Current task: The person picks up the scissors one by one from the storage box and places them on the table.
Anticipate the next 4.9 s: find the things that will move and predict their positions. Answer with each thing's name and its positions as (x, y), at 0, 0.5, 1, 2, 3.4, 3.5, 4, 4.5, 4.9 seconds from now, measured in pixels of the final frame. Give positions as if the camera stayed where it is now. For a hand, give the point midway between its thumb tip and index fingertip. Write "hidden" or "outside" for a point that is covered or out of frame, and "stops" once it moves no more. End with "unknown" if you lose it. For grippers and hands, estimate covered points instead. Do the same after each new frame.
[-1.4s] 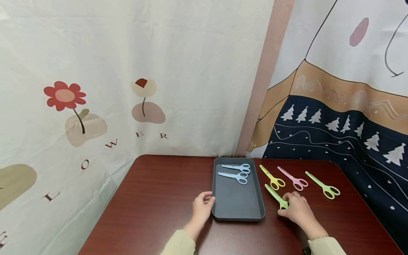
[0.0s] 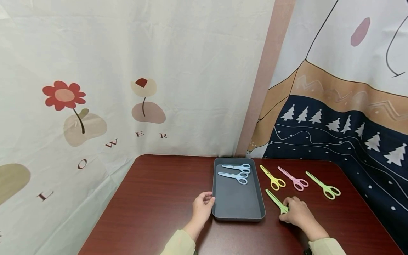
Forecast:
right hand: (278, 213) (278, 213) (277, 212) (276, 210) (244, 186) (242, 185) (236, 180) (228, 179) (229, 181)

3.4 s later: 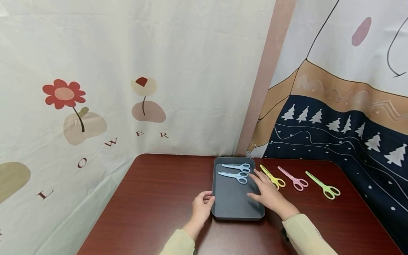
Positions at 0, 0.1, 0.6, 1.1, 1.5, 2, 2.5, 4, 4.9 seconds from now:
right hand: (243, 185) (241, 184) (236, 180) (227, 178) (228, 181) (232, 182) (233, 181) (234, 186) (237, 183)

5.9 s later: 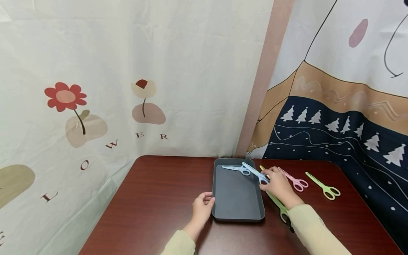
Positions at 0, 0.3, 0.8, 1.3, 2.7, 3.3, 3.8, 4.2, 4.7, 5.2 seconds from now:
light blue scissors: (258, 174) (264, 175) (275, 179) (285, 187) (301, 199) (302, 201) (303, 202) stops
right hand: (256, 180) (262, 180) (273, 186) (284, 194) (300, 207) (302, 209) (302, 211) stops

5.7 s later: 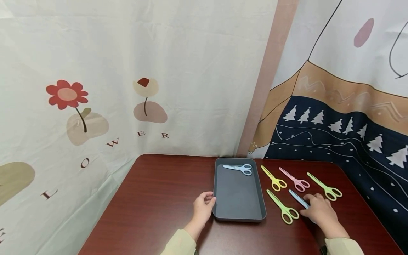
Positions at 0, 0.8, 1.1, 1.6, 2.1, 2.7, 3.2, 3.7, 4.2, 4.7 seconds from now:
right hand: (298, 206) (279, 191) (268, 182) (253, 174) (238, 170) (235, 170) (234, 172) (236, 172) (237, 172) (236, 175)

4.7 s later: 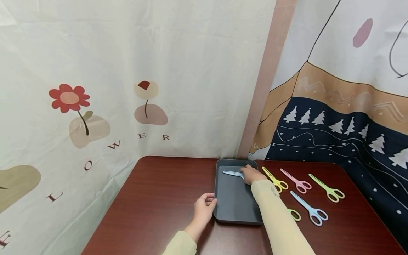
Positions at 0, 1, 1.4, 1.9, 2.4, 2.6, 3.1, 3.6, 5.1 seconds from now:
light blue scissors: (240, 174) (241, 176) (241, 174) (240, 171) (246, 168) (250, 168) (257, 170) (267, 173) hidden
right hand: (237, 177) (238, 181) (237, 179) (238, 177) (243, 175) (247, 175) (254, 177) (264, 181) unknown

